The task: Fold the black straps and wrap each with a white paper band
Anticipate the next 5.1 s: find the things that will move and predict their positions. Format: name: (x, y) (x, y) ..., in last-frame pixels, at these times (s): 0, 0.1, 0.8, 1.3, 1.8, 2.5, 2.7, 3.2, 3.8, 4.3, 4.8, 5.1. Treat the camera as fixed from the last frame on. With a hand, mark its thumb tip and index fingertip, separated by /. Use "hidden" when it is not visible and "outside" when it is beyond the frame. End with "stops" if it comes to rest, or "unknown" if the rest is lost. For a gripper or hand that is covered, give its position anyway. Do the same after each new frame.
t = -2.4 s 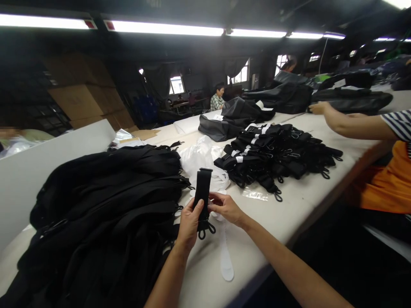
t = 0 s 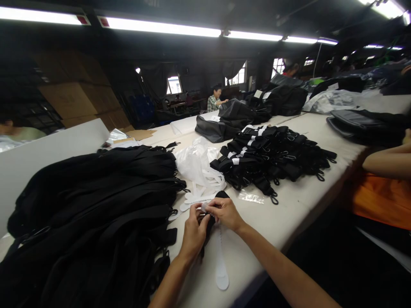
black strap with hooks: (211, 221) (208, 225) (209, 232) (208, 231) (206, 231) (204, 219) (200, 225) (206, 215) (260, 147) hidden hidden hidden
white paper band: (205, 207) (205, 209) (202, 211) (206, 211) (206, 214) (204, 210) (194, 209) (200, 204) (255, 138) hidden hidden hidden
white paper band: (220, 258) (220, 258) (220, 258) (220, 258) (220, 258) (220, 258) (220, 258) (220, 258) (220, 258) (224, 248) (228, 246) (229, 224)
left hand: (208, 214)/(205, 208) (204, 212)/(205, 208) (203, 213)/(205, 216) (203, 211)/(204, 215) (202, 211)/(201, 216) (197, 210)/(196, 214) (193, 205)/(190, 211) (194, 205)/(192, 205) (192, 205)/(191, 209) (177, 203)/(176, 203) (183, 205)/(183, 204) (158, 224)/(161, 220)
right hand: (204, 207)/(205, 210) (205, 208)/(206, 212) (204, 212)/(209, 214) (207, 213)/(210, 215) (204, 207)/(210, 213) (203, 204)/(210, 215) (201, 206)/(209, 216) (206, 202)/(201, 210) (252, 139)/(252, 137) (225, 253)/(220, 241) (215, 246)/(214, 234) (214, 220)/(215, 218)

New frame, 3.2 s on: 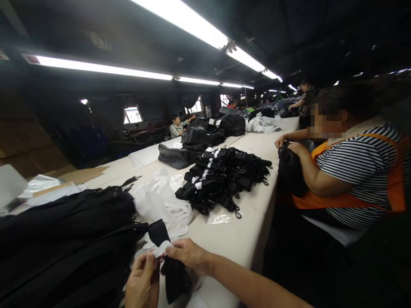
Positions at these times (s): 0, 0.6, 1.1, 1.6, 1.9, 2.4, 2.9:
black strap with hooks: (170, 261) (212, 170) hidden hidden hidden hidden hidden
white paper band: (161, 250) (207, 163) hidden hidden hidden hidden hidden
white paper band: (198, 300) (198, 300) (192, 295) (199, 290) (200, 260) stops
left hand: (153, 254)/(152, 254) (149, 255)/(149, 260) (129, 260)/(128, 260) (138, 260)/(138, 259) outside/(99, 298) unknown
right hand: (166, 245)/(164, 256) (205, 164)/(205, 163) (197, 301)/(190, 288) (185, 298)/(183, 281) (182, 262)/(183, 259) (187, 256)/(186, 260) (189, 253)/(187, 257)

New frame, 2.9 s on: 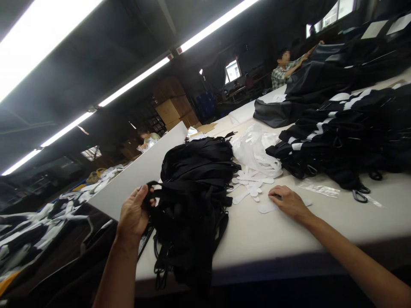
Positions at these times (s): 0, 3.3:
black strap with hooks and buckle: (156, 195) (394, 296)
left hand: (153, 186)/(151, 190) (299, 254)/(336, 280)
right hand: (272, 195)/(269, 197) outside

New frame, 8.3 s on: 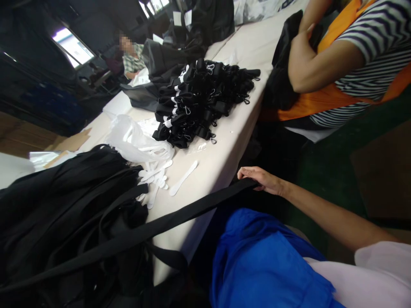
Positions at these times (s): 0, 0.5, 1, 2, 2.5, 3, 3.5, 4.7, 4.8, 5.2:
black strap with hooks and buckle: (145, 232) (193, 205) (202, 220) (232, 190) (222, 184) (209, 178) (212, 177) (227, 158) (226, 165) (213, 178)
right hand: (241, 170)/(242, 180) (265, 174)/(260, 172) (252, 196)/(253, 196) (238, 158)/(231, 151) (215, 184)/(205, 177) (212, 160)/(193, 160) (187, 166)/(172, 158) unknown

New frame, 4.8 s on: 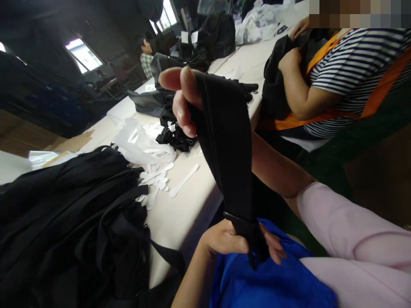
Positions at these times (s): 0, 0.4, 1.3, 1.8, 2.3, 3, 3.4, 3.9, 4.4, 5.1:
black strap with hooks and buckle: (230, 158) (215, 177) (204, 193) (215, 191) (228, 201) (180, 171) (154, 178) (158, 183) (161, 187) (171, 185)
white paper band: (184, 181) (184, 181) (184, 181) (184, 181) (184, 181) (184, 181) (184, 181) (199, 186) (193, 187) (168, 176)
left hand: (245, 246)/(266, 250) (201, 225)/(210, 219) (206, 200)/(202, 195) (216, 200)/(202, 193) (229, 204)/(231, 218) (175, 179)/(177, 171) (149, 181)/(155, 181) (154, 183)/(164, 186) (155, 182)/(168, 186) (166, 183)/(171, 182)
right hand: (168, 63)/(156, 79) (233, 139)/(230, 136) (210, 187)/(204, 188) (209, 190)/(207, 188) (211, 201)/(214, 196) (195, 174)/(189, 161) (184, 186)/(182, 181) (186, 185)/(185, 181) (180, 186)/(184, 183) (171, 186)/(174, 181)

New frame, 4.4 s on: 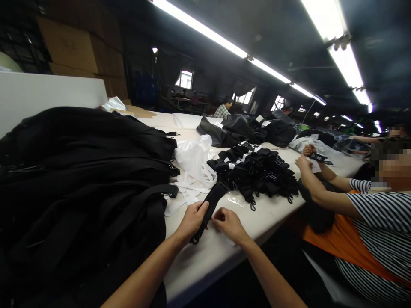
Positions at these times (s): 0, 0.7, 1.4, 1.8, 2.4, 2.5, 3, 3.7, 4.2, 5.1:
black strap with hooks and buckle: (209, 208) (214, 213) (209, 213) (212, 216) (210, 221) (209, 223) (210, 228) (209, 228) (210, 227) (214, 229)
white paper band: (222, 231) (210, 202) (216, 221) (214, 225) (208, 211) (208, 213) stops
left hand: (212, 201)/(212, 212) (216, 209)/(211, 209) (209, 207)/(206, 213) (209, 216)/(209, 221) (206, 209)/(209, 207) (207, 209)/(209, 211) (207, 218)/(210, 222) (210, 210)/(209, 216) (210, 214)/(210, 216) (210, 215)/(211, 218)
right hand: (212, 219)/(216, 219) (211, 214)/(212, 210) (217, 225)/(218, 215) (219, 220)/(214, 222) (212, 211)/(210, 213) (212, 211)/(210, 214) (211, 212)/(213, 216) (211, 213)/(213, 215) (209, 213)/(210, 216) (213, 212)/(214, 220)

